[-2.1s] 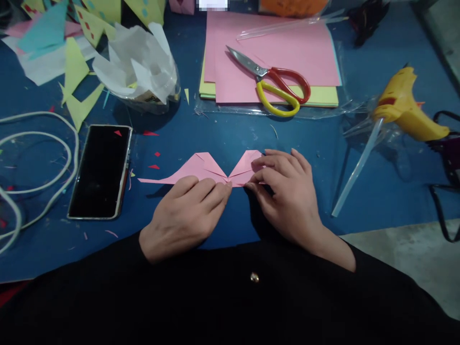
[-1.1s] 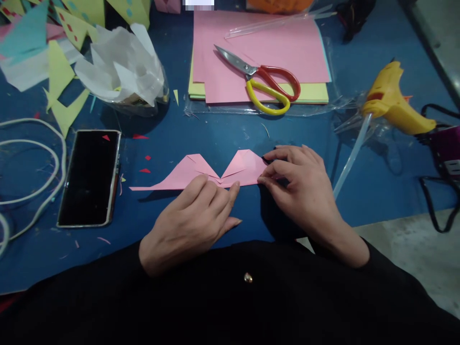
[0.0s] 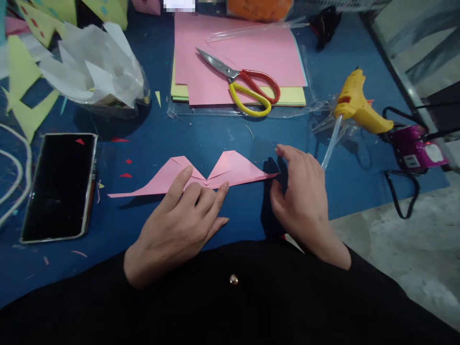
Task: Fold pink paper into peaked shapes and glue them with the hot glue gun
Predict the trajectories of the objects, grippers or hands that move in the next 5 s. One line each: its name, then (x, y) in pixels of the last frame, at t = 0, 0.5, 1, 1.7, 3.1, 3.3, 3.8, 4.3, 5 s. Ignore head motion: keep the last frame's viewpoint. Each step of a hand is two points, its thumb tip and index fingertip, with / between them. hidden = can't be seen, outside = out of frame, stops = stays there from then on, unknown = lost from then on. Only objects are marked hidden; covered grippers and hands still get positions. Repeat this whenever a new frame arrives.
left hand: (224, 215)/(229, 182) (225, 213)/(225, 183) (226, 212)/(228, 182) (188, 186)/(185, 193) (197, 229)/(186, 201) (200, 236)/(183, 202) (167, 236)/(148, 203) (198, 239)/(188, 202) (214, 234)/(197, 194)
right hand: (278, 178)/(272, 148) (239, 212)/(228, 184) (261, 203)/(269, 168) (213, 230)/(205, 192) (200, 226)/(186, 190) (201, 227)/(186, 191) (200, 227)/(184, 192) (201, 235)/(193, 194) (207, 239)/(204, 200)

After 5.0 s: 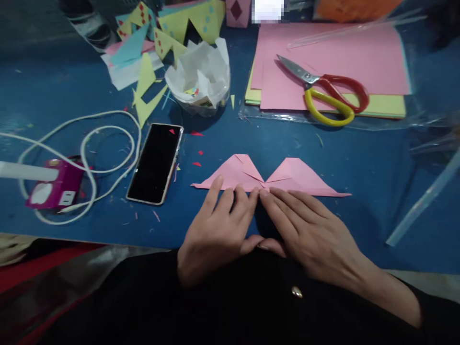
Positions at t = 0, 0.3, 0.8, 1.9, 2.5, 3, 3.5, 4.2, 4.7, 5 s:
left hand: (264, 235)/(256, 191) (261, 230)/(249, 190) (211, 216)/(207, 181) (251, 192)/(251, 190) (251, 184)/(249, 188) (252, 185)/(251, 188) (253, 180)/(248, 188) (250, 178)/(245, 185) (266, 210)/(271, 188) (267, 213)/(268, 186)
right hand: (264, 238)/(262, 198) (279, 235)/(285, 196) (317, 221)/(334, 188) (278, 187)/(273, 189) (276, 183)/(274, 187) (270, 183)/(267, 185) (274, 182)/(272, 187) (275, 182)/(273, 186) (275, 180)/(274, 183) (287, 182)/(287, 187)

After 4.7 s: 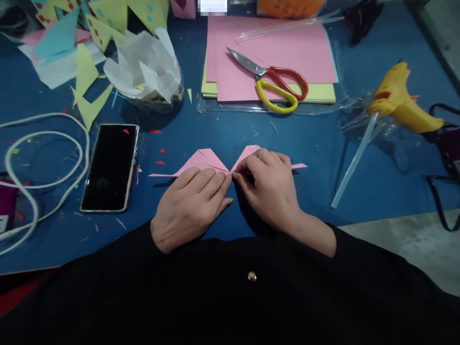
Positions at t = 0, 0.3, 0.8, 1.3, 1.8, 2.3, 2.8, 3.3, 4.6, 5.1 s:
left hand: (232, 198)/(233, 177) (233, 201)/(232, 176) (238, 207)/(238, 174) (237, 204)/(241, 175) (237, 204)/(240, 175) (236, 207)/(235, 178) (234, 204)/(236, 177) (229, 199)/(234, 178) (177, 174)/(173, 183) (143, 177)/(147, 168)
right hand: (237, 170)/(238, 173) (249, 170)/(250, 175) (261, 169)/(263, 173) (284, 165)/(284, 169) (301, 164)/(297, 168) (235, 211)/(236, 178) (241, 207)/(259, 170) (246, 210)/(247, 175) (211, 217)/(204, 178) (205, 219)/(200, 178)

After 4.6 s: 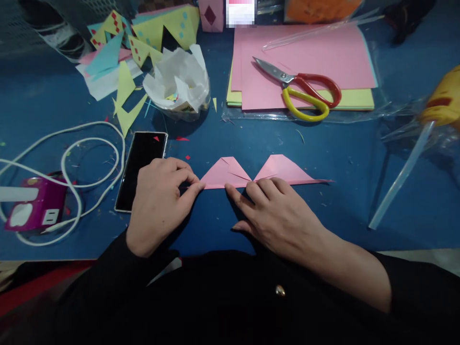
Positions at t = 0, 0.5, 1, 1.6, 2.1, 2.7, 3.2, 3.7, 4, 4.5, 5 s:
yellow hot glue gun: (446, 103) (446, 103) (446, 103) (446, 103) (446, 103) (446, 103) (453, 95) (388, 195) (335, 213) (311, 215) (308, 217)
left hand: (202, 180)/(197, 189) (172, 182)/(175, 174) (237, 218)/(234, 189) (214, 213)/(208, 186) (205, 214)/(200, 184) (245, 192)/(245, 179) (243, 187)/(247, 186) (244, 201)/(249, 195) (240, 202)/(247, 193) stops
right hand: (232, 225)/(227, 185) (227, 226)/(223, 185) (240, 219)/(238, 186) (266, 210)/(260, 185) (302, 202)/(301, 177) outside (434, 111)/outside (343, 216)/(322, 202) (315, 227)/(309, 218) (299, 223)/(304, 218) (294, 225)/(302, 219)

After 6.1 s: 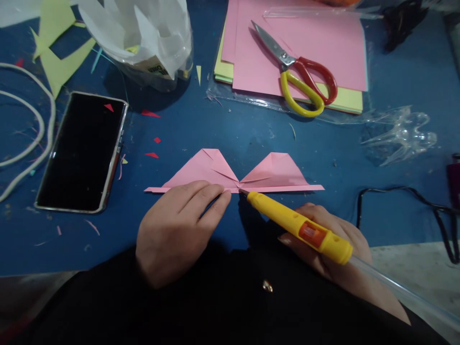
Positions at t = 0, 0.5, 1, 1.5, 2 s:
yellow hot glue gun: (300, 227) (313, 235) (303, 231) (346, 235) (388, 230)
right hand: (284, 231)/(290, 228) (293, 239)/(295, 226) (286, 236)/(290, 224) (321, 239)/(324, 229) (359, 233)/(351, 226)

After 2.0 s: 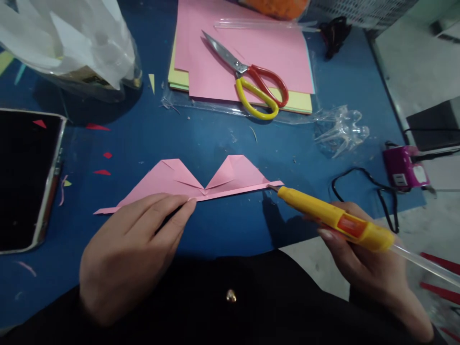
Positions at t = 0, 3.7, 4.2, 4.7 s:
folded pink paper with two peaks: (202, 189) (200, 192) (192, 196) (188, 197)
yellow hot glue gun: (336, 218) hidden (193, 244) (178, 245)
left hand: (183, 217)/(195, 202) (113, 228)/(122, 214) (109, 242)/(123, 225) (107, 245)/(125, 224)

